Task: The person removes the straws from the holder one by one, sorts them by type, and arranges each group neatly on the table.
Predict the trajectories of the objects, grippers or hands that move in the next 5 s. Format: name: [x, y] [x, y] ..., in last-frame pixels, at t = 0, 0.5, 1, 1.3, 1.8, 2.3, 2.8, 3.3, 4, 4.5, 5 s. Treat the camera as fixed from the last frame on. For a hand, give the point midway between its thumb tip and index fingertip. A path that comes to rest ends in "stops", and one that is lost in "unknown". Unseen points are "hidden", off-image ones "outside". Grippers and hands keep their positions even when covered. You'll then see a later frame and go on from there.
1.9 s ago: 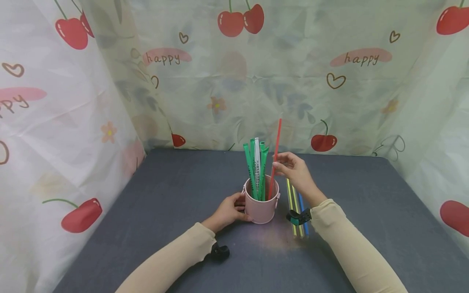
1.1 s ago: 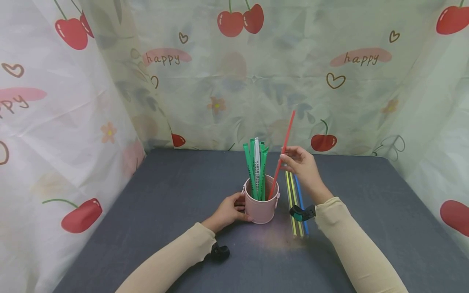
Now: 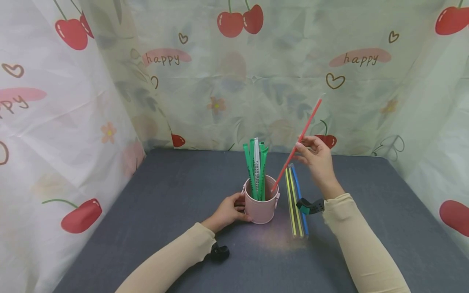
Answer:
red straw in clear wrapper: [296, 146] [308, 142] [313, 142] [313, 144] [312, 147] [313, 150] [311, 156] [310, 161] [310, 169] [309, 175] [309, 180]
right hand: [295, 142] [306, 138] [310, 140] [310, 141] [310, 144] [310, 147] [309, 150] [309, 153] [308, 158] [307, 163] [307, 168]

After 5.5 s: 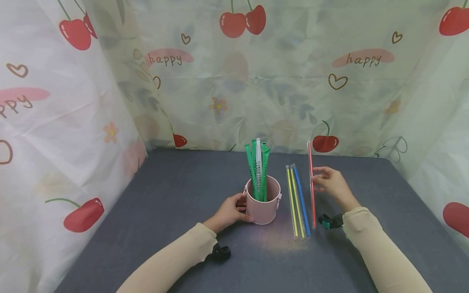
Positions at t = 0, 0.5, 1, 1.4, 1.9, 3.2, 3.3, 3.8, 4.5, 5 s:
red straw in clear wrapper: [312, 185] [311, 189] [311, 193] [310, 196] [309, 197] [308, 200] stops
right hand: [309, 172] [307, 177] [307, 181] [306, 183] [306, 186] stops

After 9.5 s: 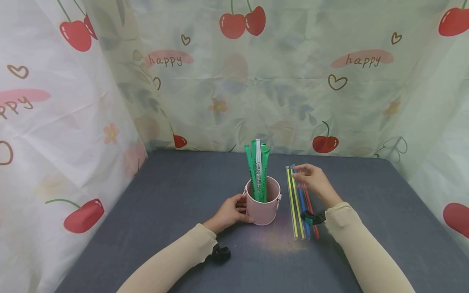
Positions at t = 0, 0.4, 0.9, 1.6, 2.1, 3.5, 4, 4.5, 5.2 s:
right hand: [291, 171] [284, 167] [276, 165] [267, 167] [265, 167] [264, 169] [265, 170] [266, 169] [269, 166]

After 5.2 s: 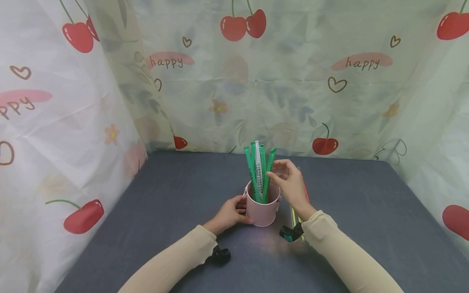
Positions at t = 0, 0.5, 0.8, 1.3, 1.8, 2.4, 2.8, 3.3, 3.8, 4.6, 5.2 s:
green paper-wrapped straw: [268, 175] [271, 174] [273, 172] [277, 168] [283, 164] [297, 155] [304, 152] [309, 158] [311, 165] [314, 176] [316, 182]
right hand: [269, 167] [272, 165] [275, 162] [280, 156] [288, 149] [303, 136] [308, 134] [312, 139] [312, 146] [312, 154] [312, 161]

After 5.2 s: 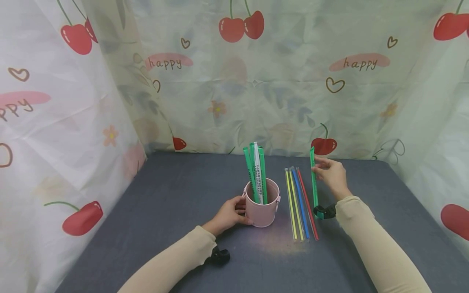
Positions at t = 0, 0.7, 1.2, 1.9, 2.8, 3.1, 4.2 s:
green paper-wrapped straw: [314, 182] [314, 191] [315, 195] [314, 201] stops
right hand: [310, 161] [309, 171] [309, 176] [309, 182] stops

